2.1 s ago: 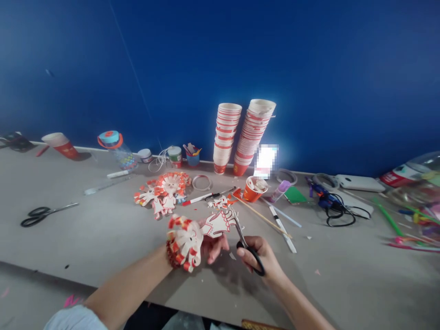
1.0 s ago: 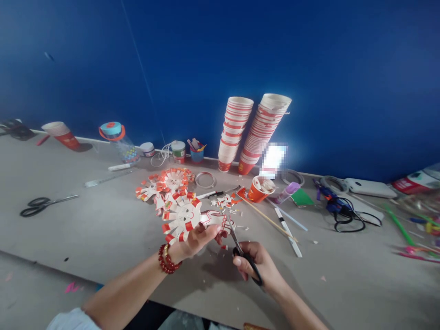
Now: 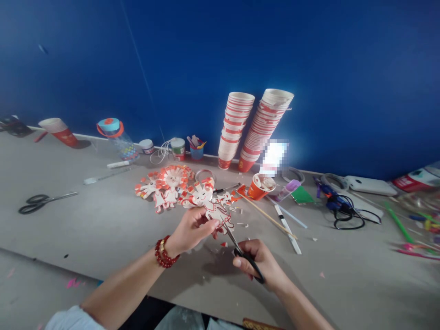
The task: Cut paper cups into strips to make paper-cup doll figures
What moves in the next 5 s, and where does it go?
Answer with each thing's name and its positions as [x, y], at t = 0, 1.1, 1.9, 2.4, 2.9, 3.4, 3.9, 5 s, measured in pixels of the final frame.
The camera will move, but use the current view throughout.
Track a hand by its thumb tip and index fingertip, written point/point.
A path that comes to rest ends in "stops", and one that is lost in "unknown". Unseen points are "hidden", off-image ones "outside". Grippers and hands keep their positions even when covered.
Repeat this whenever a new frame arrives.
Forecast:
red and white paper-cup doll: [209, 203] [213, 202] [215, 203] [216, 203] [216, 203] [217, 204] [215, 210] [210, 214]
left hand: [220, 221]/[220, 225] [220, 219]/[220, 223] [222, 222]/[222, 227] [222, 223]/[223, 228] [223, 224]/[224, 228] [224, 224]/[225, 230] [227, 226]/[228, 232] [230, 230]/[229, 236]
right hand: [233, 260]/[247, 267] [233, 259]/[248, 267] [232, 257]/[241, 267] [232, 256]/[244, 266] [232, 258]/[241, 267] [233, 256]/[242, 266] [239, 257]/[238, 267] [239, 256]/[225, 260]

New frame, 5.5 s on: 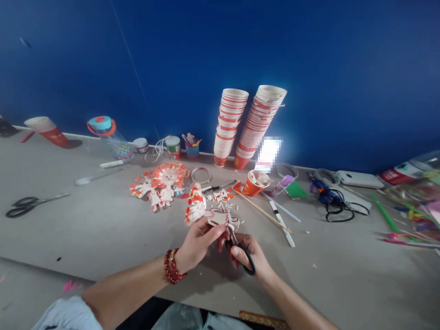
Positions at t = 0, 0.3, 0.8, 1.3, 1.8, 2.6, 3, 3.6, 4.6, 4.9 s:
red and white paper-cup doll: [206, 211] [206, 211] [206, 212] [208, 212] [218, 215] [211, 247] [220, 254] [231, 265] stops
black-handled scissors: [236, 247] [236, 246] [235, 244] [236, 243] [244, 244] [238, 247] [239, 248] [243, 253] stops
left hand: [225, 225]/[226, 232] [226, 225]/[227, 233] [225, 226]/[228, 234] [223, 221]/[228, 236] [217, 233]/[220, 228] [221, 223]/[218, 234] [223, 226]/[220, 236] [226, 230]/[225, 240] stops
right hand: [234, 249]/[220, 254] [233, 248]/[220, 254] [231, 247]/[222, 256] [231, 247]/[227, 252] [238, 249]/[241, 256] [234, 258]/[237, 262] [236, 257]/[235, 262] [237, 257]/[230, 260] stops

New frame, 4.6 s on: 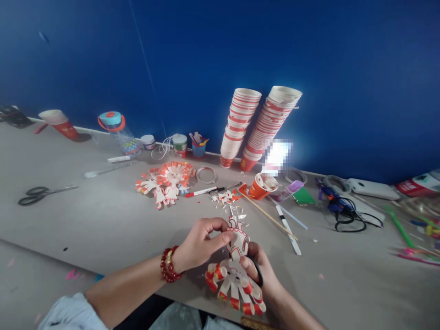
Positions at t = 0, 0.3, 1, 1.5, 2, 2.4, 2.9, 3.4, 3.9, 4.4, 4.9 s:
red and white paper-cup doll: [235, 270] [235, 271] [234, 269] [234, 268] [230, 262] [226, 257] [220, 254] [215, 251] [208, 250] [206, 253] [203, 255]
black-handled scissors: [250, 260] [251, 261] [249, 260] [248, 260] [246, 257] [244, 252] stops
left hand: [233, 232]/[229, 242] [233, 232]/[229, 242] [233, 233]/[229, 243] [232, 233]/[227, 242] [231, 231]/[225, 242] [230, 229]/[223, 241] [228, 229]/[220, 240] [226, 228]/[219, 239] [221, 228]/[215, 236] [221, 232]/[211, 239] [221, 233]/[212, 240]
right hand: [242, 257]/[235, 264] [241, 257]/[234, 264] [238, 258]/[234, 265] [237, 258]/[237, 264] [239, 259]/[243, 265] [239, 260]/[243, 267] [239, 259]/[247, 267] [239, 258]/[247, 266] [238, 262]/[250, 265] [239, 265]/[248, 267] [238, 266]/[250, 267]

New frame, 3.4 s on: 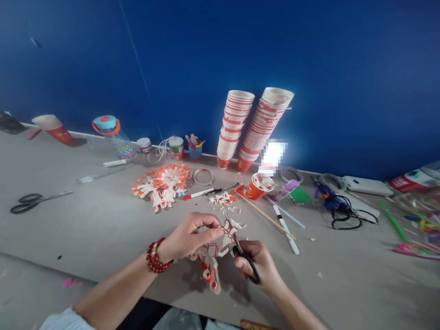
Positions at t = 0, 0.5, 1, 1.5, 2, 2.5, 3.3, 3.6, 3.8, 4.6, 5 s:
red and white paper-cup doll: [212, 254] [205, 253] [202, 256] [199, 258] [197, 258] [203, 267] [228, 213] [218, 213] [218, 217] [215, 214] [219, 217]
black-handled scissors: [240, 251] [240, 251] [239, 252] [240, 253] [242, 254] [244, 243] [275, 235] [249, 243] [248, 241] [246, 234] [245, 236]
left hand: [222, 230]/[215, 241] [217, 230]/[211, 238] [218, 234]/[207, 242] [217, 235]/[209, 243] [215, 237]/[206, 244] [224, 252]/[219, 256] [233, 238]/[239, 223] [220, 218]/[232, 220] [219, 218]/[225, 215] [221, 220]/[228, 218] [221, 220]/[227, 218]
right hand: [235, 260]/[245, 268] [235, 263]/[248, 266] [236, 267]/[245, 269] [235, 268]/[247, 268] [234, 267]/[254, 267] [229, 253]/[232, 251] [253, 230]/[253, 233] [228, 245]/[233, 250] [232, 241]/[233, 245] [251, 240]/[254, 234] [246, 240]/[253, 238]

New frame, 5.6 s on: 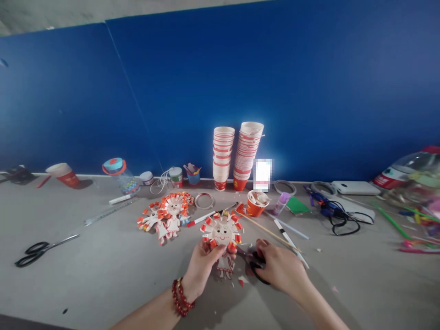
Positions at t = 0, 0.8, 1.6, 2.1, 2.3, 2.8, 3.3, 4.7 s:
red and white paper-cup doll: [223, 240] [224, 244] [227, 248] [226, 251] [228, 248] [230, 243] stops
black-handled scissors: [252, 261] [254, 273] stops
left hand: [226, 244]/[231, 245] [228, 244]/[228, 246] [230, 247]/[234, 254] [228, 247]/[229, 256] [230, 249]/[231, 242] [219, 240]/[220, 229] [220, 239]/[220, 236] [226, 243]/[225, 241]
right hand: [255, 263]/[260, 257] [235, 238]/[233, 237] [236, 254]/[233, 255] [234, 254]/[233, 255] [235, 251]/[234, 252] [236, 247]/[237, 246] [237, 244]/[236, 244] [236, 241]/[235, 241]

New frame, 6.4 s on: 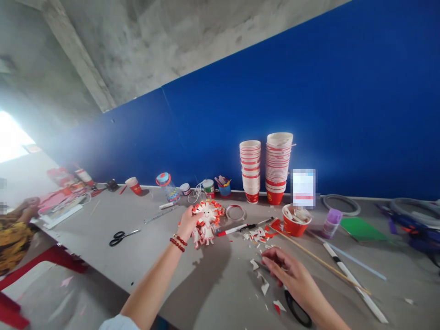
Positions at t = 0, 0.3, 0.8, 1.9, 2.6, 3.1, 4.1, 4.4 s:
red and white paper-cup doll: [207, 220] [207, 221] [205, 225] [206, 233] stops
black-handled scissors: [289, 297] [289, 297] [289, 297] [289, 297] [294, 297] [309, 265] [309, 279] [311, 282]
left hand: [205, 213]/[202, 211] [202, 214]/[200, 211] [196, 213]/[196, 206] [211, 240]/[213, 234] [262, 289]/[262, 252] outside [249, 203]/[258, 199] [244, 147]/[249, 145]
right hand: [262, 258]/[262, 260] [263, 257]/[263, 261] [264, 257]/[263, 262] [267, 255]/[267, 260] [290, 282]/[286, 279] [306, 259]/[309, 261] [315, 277]/[310, 274] [313, 277]/[308, 275]

